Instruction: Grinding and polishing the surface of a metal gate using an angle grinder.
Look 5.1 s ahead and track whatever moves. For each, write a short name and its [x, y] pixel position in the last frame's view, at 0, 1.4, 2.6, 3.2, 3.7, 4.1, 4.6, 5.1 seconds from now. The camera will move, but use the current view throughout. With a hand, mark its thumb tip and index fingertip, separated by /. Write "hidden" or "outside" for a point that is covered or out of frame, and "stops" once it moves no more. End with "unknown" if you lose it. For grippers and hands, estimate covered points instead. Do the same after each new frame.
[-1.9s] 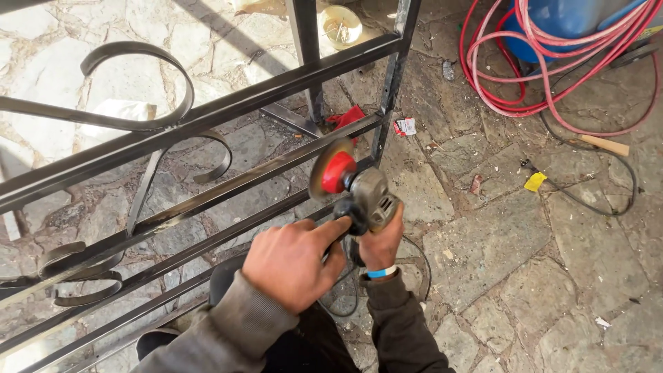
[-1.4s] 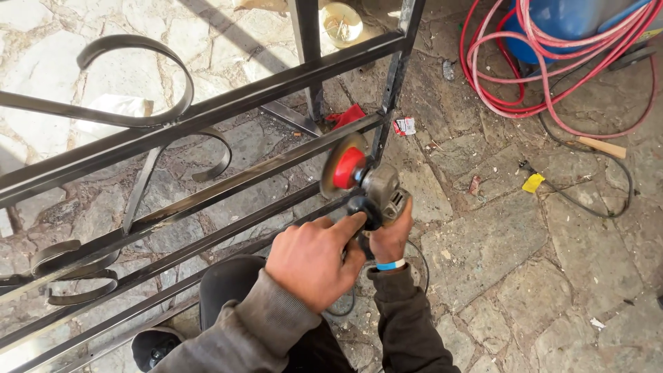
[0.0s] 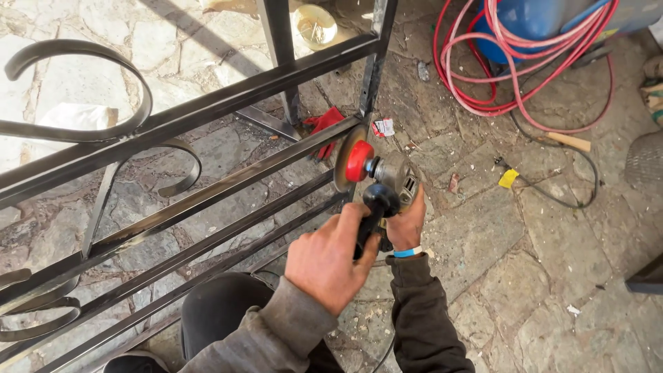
angle grinder with red disc pad: [390, 179] [395, 169] [397, 172] [395, 170] [393, 166] [385, 172] stops
left hand: [373, 237]/[358, 214] [398, 235]/[387, 210] [392, 228]/[383, 201] [390, 223]/[378, 194] [382, 222]/[370, 195] [377, 231]/[363, 204] [385, 229]/[366, 205] [384, 229]/[362, 209]
right hand: [377, 195]/[394, 177] [384, 192]/[406, 163] [386, 193]/[408, 168] [388, 192]/[412, 169] [385, 192]/[417, 168] [379, 198]/[404, 174] [381, 190]/[399, 164] [380, 193]/[394, 170]

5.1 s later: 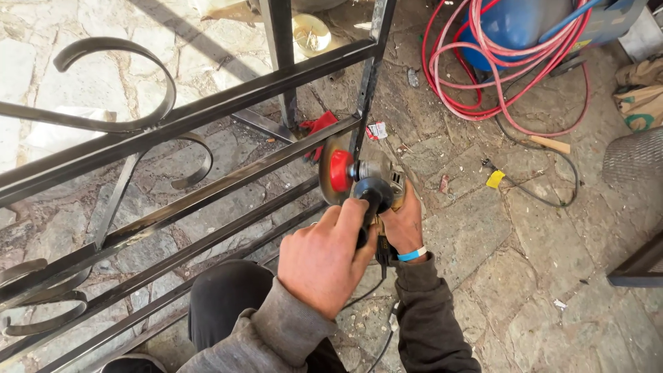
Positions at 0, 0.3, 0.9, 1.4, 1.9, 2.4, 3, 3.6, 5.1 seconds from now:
angle grinder with red disc pad: [374, 175] [383, 176] [375, 176] [372, 184] [383, 182] [374, 190] [377, 187] [342, 247] outside
left hand: [375, 231]/[355, 211] [369, 232]/[357, 208] [367, 234]/[352, 208] [371, 239]/[356, 220] [386, 238]/[368, 211] [383, 253]/[365, 224] [374, 261]/[358, 232] [338, 352]/[305, 312] outside
right hand: [372, 199]/[385, 177] [376, 199]/[397, 180] [368, 199]/[389, 177] [371, 205]/[383, 186] [380, 205]/[391, 188] [373, 214]/[384, 186] [371, 209]/[385, 188] [349, 268]/[376, 235] outside/[108, 372]

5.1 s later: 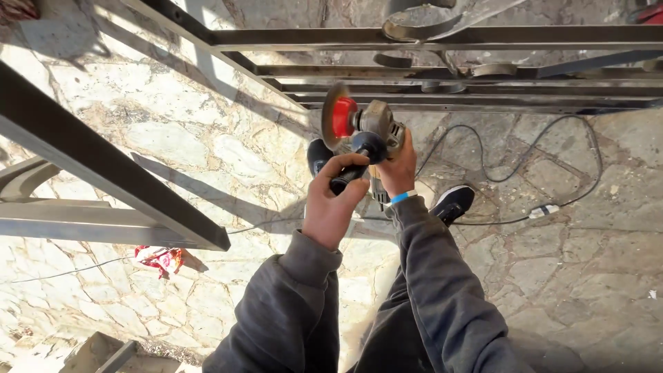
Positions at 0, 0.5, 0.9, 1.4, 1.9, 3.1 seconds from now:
angle grinder with red disc pad: [374, 128] [333, 132] [324, 127] [341, 128] [344, 133] [327, 126]
left hand: [364, 183]/[365, 162] [314, 180]/[317, 163] [305, 171]/[311, 155] [328, 170]/[331, 153] [328, 173]/[332, 157] [308, 157]/[314, 143]
right hand: [366, 147]/[384, 129] [330, 159]/[354, 136] [324, 151]/[347, 134] [338, 152]/[359, 137] [339, 157]/[361, 144] [324, 151]/[344, 138]

